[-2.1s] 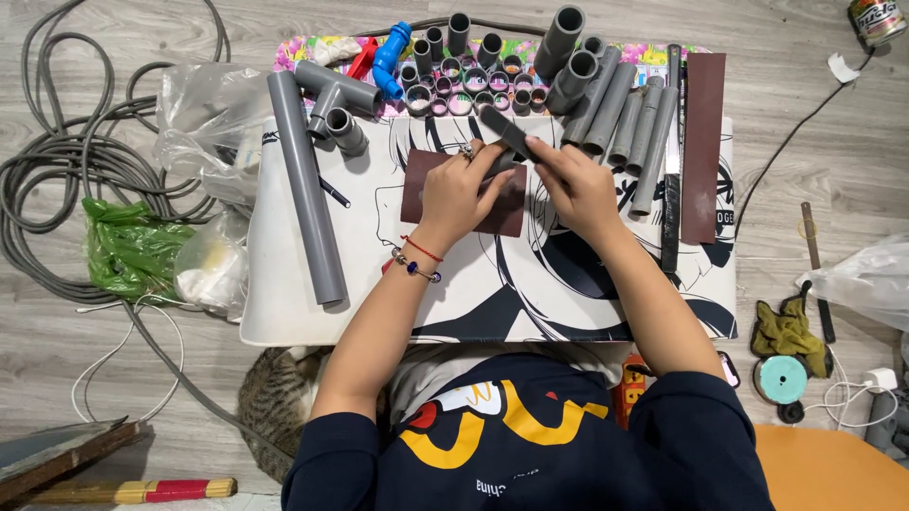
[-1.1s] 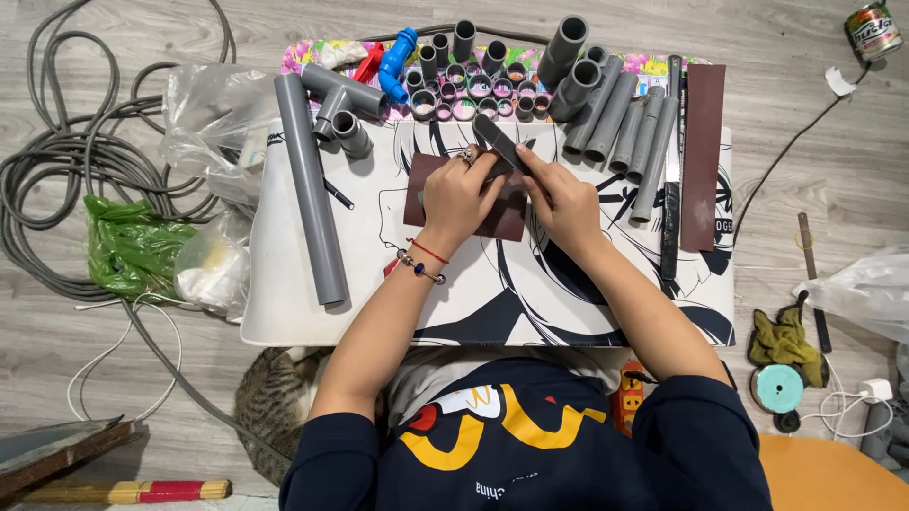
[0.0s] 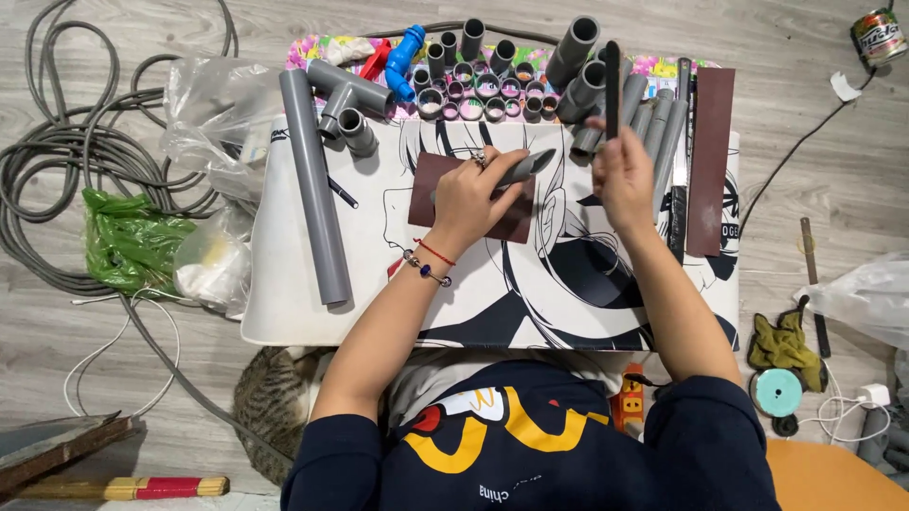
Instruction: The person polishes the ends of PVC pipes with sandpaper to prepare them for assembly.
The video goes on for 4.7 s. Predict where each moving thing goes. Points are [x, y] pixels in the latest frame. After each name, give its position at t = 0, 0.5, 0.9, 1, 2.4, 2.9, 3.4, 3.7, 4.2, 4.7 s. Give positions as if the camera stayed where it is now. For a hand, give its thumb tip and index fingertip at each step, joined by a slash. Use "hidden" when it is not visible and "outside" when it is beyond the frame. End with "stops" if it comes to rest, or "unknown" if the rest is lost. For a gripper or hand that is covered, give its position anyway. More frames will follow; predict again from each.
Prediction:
flat dark sanding stick: [612, 114] [564, 180] [559, 183] [559, 183] [530, 196] [541, 198] [532, 199] stops
short grey PVC pipe with slanted end: [506, 175] [487, 184] stops
left hand: [523, 183]/[523, 156] [521, 191]/[524, 170] [525, 188]/[513, 184] [523, 181]/[511, 184] [516, 183]/[523, 175] stops
right hand: [613, 138]/[592, 122] [542, 174]/[547, 164] [550, 171]/[550, 166] [551, 173]/[549, 168] [528, 186]/[546, 181] [543, 184]/[546, 175] [533, 198]/[541, 173] [530, 202]/[544, 183] [523, 202]/[542, 187] [528, 198]/[536, 171]

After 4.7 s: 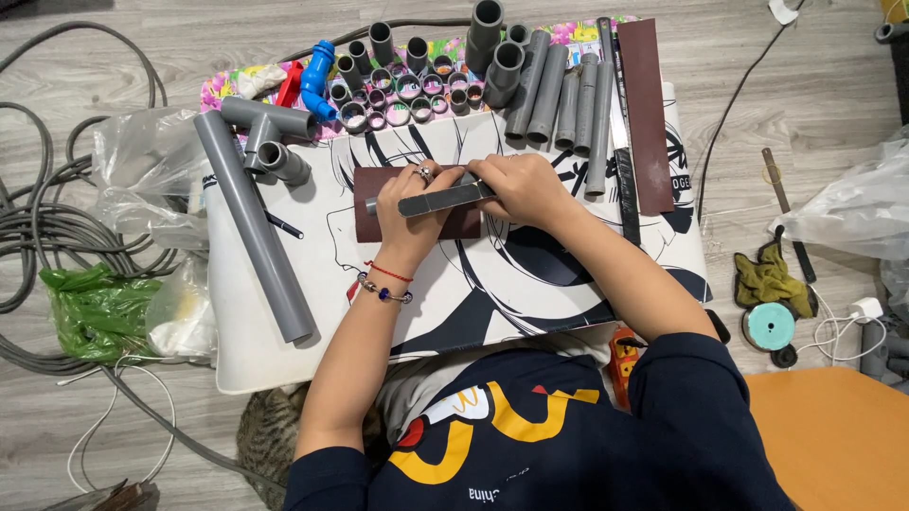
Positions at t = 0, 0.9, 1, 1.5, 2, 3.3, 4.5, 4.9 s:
flat dark sanding stick: [470, 193] [465, 191] [465, 191] [479, 193] [482, 192] [455, 161] [482, 145] [480, 154]
short grey PVC pipe with slanted end: [425, 192] [422, 192] [422, 193] [424, 191] [426, 191] [442, 176] [453, 177] [443, 187]
left hand: [458, 186]/[460, 175] [456, 185]/[458, 172] [459, 185]/[457, 173] [458, 186]/[457, 176] [459, 184]/[461, 175] [460, 179]/[440, 180] [470, 183]/[457, 165] [470, 187]/[463, 153]
right hand: [469, 192]/[472, 163] [462, 191]/[469, 160] [462, 190]/[471, 160] [480, 178]/[471, 162] [484, 169]/[476, 164] [468, 170]/[449, 149] [492, 156]/[489, 127] [487, 145]/[478, 137]

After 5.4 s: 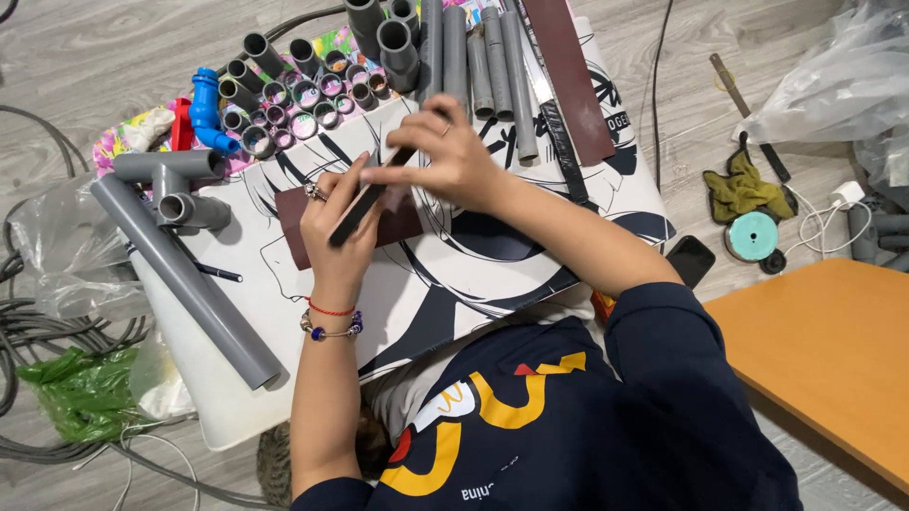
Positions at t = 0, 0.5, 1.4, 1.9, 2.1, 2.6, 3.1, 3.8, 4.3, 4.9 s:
flat dark sanding stick: [378, 186] [389, 155] [390, 161] [401, 138] [385, 167] [393, 128] [381, 146] [381, 158] [386, 147] [381, 153]
short grey PVC pipe with slanted end: [355, 203] [357, 198] [362, 193] [363, 193] [360, 195] [371, 187] [378, 181] [384, 184] [382, 174] [376, 179]
left hand: [385, 196]/[367, 155] [384, 194]/[366, 157] [393, 190]/[369, 153] [389, 189]/[370, 172] [388, 187]/[366, 150] [395, 193]/[377, 159] [398, 184]/[375, 161] [432, 193]/[396, 152] [524, 260]/[522, 221] [580, 288]/[581, 235]
right hand: [383, 174]/[364, 173] [393, 148]/[378, 137] [395, 148]/[381, 147] [403, 131]/[384, 123] [387, 149]/[370, 148] [401, 134]/[383, 112] [414, 146]/[388, 144] [397, 198]/[391, 174] [391, 188]/[384, 163] [385, 196]/[382, 172]

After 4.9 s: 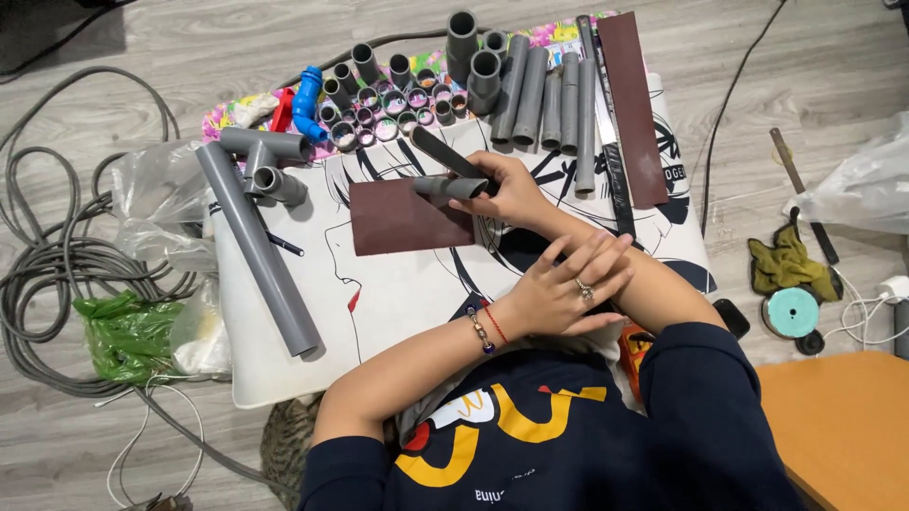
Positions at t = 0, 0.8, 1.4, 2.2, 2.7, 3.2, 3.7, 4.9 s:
flat dark sanding stick: [459, 163] [452, 160] [472, 138] [449, 146] [467, 135] [473, 142] [510, 110] [496, 154]
short grey PVC pipe with slanted end: [449, 186] [446, 188] [474, 168] [465, 163] [453, 175] [447, 181] [440, 176] [480, 194]
left hand: [623, 317]/[632, 267] [622, 333]/[616, 276] [477, 225]/[482, 205] [455, 176]/[456, 158] [434, 170]/[455, 163] [429, 169]/[450, 163] [422, 171]/[444, 158] [470, 193]/[487, 184]
right hand: [454, 202]/[456, 181] [448, 202]/[453, 181] [461, 184]/[468, 165] [455, 187]/[460, 145] [494, 160]/[473, 128] [483, 152]/[466, 135] [523, 114]/[511, 86] [495, 140]/[481, 149]

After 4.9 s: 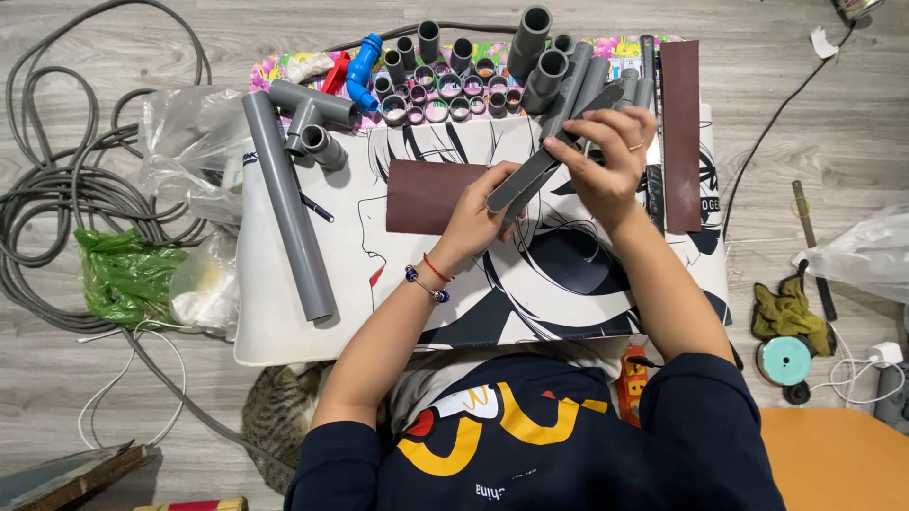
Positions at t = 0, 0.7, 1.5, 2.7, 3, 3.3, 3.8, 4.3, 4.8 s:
flat dark sanding stick: [554, 149] [546, 150] [532, 153] [522, 167] [630, 121] [639, 116] [561, 146] [565, 140] [545, 155]
short grey PVC pipe with slanted end: [525, 187] [518, 190] [508, 173] [501, 169] [502, 161] [506, 159] [509, 171] [512, 170] [527, 188]
left hand: [516, 185]/[534, 179] [509, 178]/[529, 171] [502, 168]/[517, 162] [487, 159]/[504, 153] [490, 159]/[504, 149] [499, 165]/[505, 151] [503, 165]/[514, 152] [509, 174]/[514, 157] [530, 185]/[535, 167]
right hand: [556, 136]/[539, 142] [560, 137]/[532, 145] [544, 143]/[527, 145] [525, 160]/[514, 155] [609, 117]/[605, 108] [636, 107]/[642, 107] [562, 140]/[562, 126] [572, 131]/[559, 102] [544, 149]/[535, 124]

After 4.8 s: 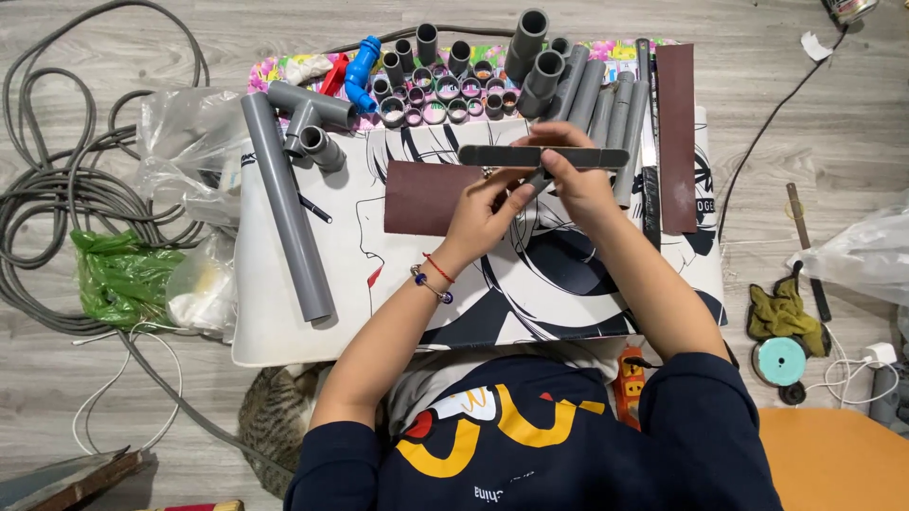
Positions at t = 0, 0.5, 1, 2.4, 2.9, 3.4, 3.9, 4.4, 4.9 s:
flat dark sanding stick: [544, 156] [581, 141] [585, 132] [544, 169] [535, 188] [532, 183] [541, 167] stops
short grey PVC pipe with slanted end: [527, 189] [512, 168] [521, 165] [504, 172] [505, 173] [508, 168] [501, 166] [496, 162] [494, 162]
left hand: [529, 186]/[535, 167] [504, 169]/[514, 159] [511, 172]/[519, 161] [519, 177]/[509, 157] [517, 182]/[504, 163] [515, 177]/[511, 163] [510, 170]/[511, 155] [504, 168]/[504, 155] [506, 171]/[493, 125]
right hand: [544, 150]/[535, 125] [580, 136]/[574, 121] [582, 128]/[573, 114] [525, 179]/[524, 156] [519, 191]/[517, 175] [515, 193]/[515, 170] [524, 179]/[523, 159] [520, 177]/[523, 153] [520, 185]/[519, 156]

